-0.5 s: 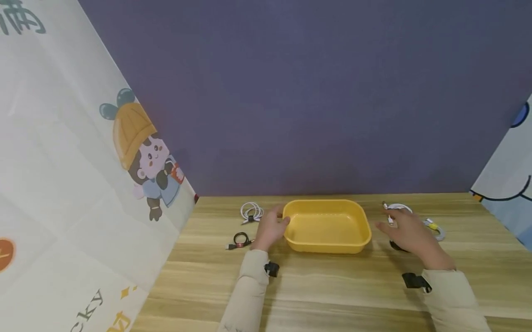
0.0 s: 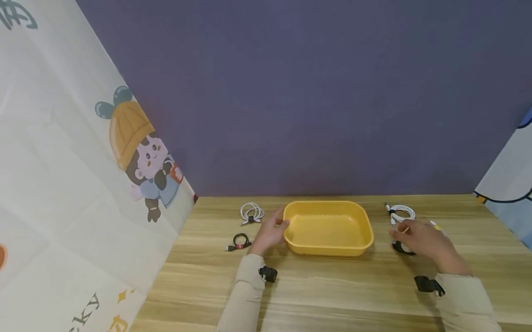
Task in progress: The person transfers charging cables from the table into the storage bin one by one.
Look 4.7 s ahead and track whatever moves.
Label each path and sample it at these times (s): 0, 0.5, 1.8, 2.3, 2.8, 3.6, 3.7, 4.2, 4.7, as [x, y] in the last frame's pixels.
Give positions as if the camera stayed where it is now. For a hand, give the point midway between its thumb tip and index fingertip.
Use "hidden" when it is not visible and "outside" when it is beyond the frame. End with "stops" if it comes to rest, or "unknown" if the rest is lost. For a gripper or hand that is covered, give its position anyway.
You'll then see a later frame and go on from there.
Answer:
black coiled cable: [403, 248] [403, 246] [398, 240] [396, 236] [393, 231] [390, 225] [389, 224] [386, 223] [379, 220]
right hand: [398, 233] [403, 247] [404, 242] [400, 240] [397, 235] [393, 228] [392, 228] [387, 225] [379, 222]

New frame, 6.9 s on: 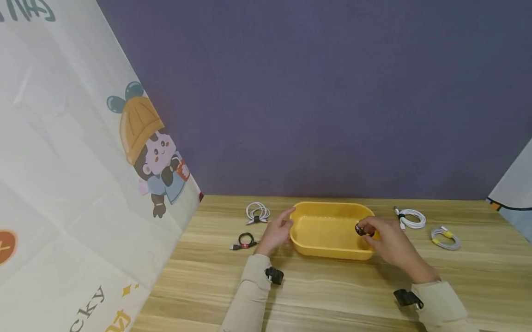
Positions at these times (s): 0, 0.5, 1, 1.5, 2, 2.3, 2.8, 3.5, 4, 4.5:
black coiled cable: [364, 230] [361, 232] [358, 233] [356, 236] [353, 241] [352, 241] [351, 243] [350, 244] [357, 246] [357, 246]
right hand: [365, 235] [363, 237] [360, 239] [359, 241] [356, 246] [354, 247] [354, 249] [351, 245] [363, 222] [390, 215]

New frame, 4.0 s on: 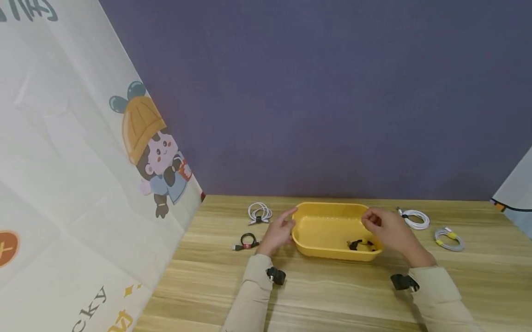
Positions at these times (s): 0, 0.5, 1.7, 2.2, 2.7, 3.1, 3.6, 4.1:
thick white coiled cable with black strap: [415, 219] [415, 219] [408, 222] [399, 225] [397, 226] [396, 227] [396, 226] [396, 222]
right hand: [367, 223] [394, 216] [405, 226] [404, 231] [404, 234] [403, 236] [402, 234] [401, 228]

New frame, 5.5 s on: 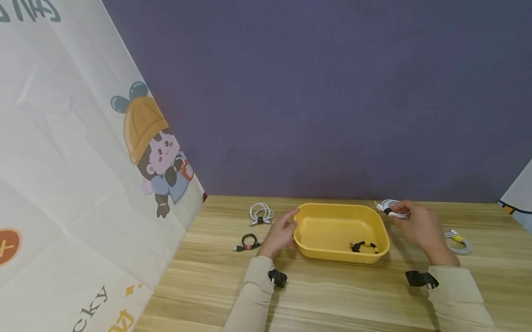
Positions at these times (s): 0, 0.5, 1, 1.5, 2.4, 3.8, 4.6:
thick white coiled cable with black strap: [391, 208] [385, 207] [379, 203] [374, 198] [366, 183] [358, 206] [357, 198]
left hand: [301, 216] [301, 216] [303, 214] [305, 209] [311, 196] [307, 206] [309, 198]
right hand: [396, 216] [389, 216] [383, 212] [378, 206] [370, 190] [363, 214] [361, 204]

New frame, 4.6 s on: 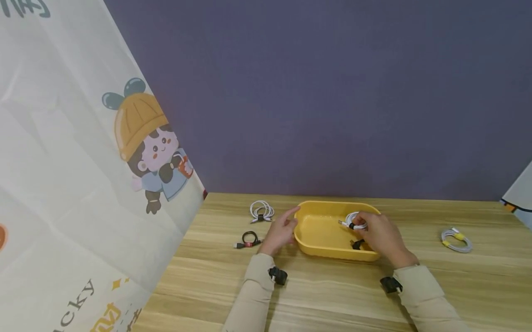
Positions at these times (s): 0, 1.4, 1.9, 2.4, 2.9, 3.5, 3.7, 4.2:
right hand: [358, 229] [359, 234] [358, 234] [357, 235] [358, 234] [362, 224] [366, 221] [392, 213]

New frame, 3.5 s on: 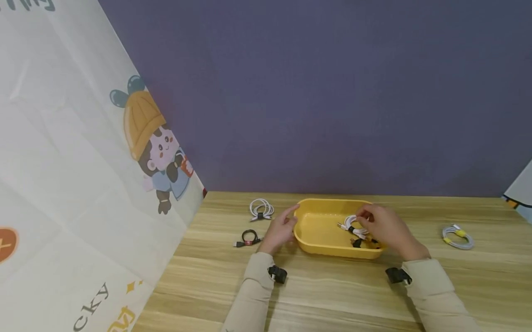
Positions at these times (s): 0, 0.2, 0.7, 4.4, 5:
gray coiled cable with yellow ties: [457, 237] [457, 237] [457, 237] [435, 220] [431, 215]
right hand: [361, 221] [366, 217] [391, 209] [440, 230] [435, 225]

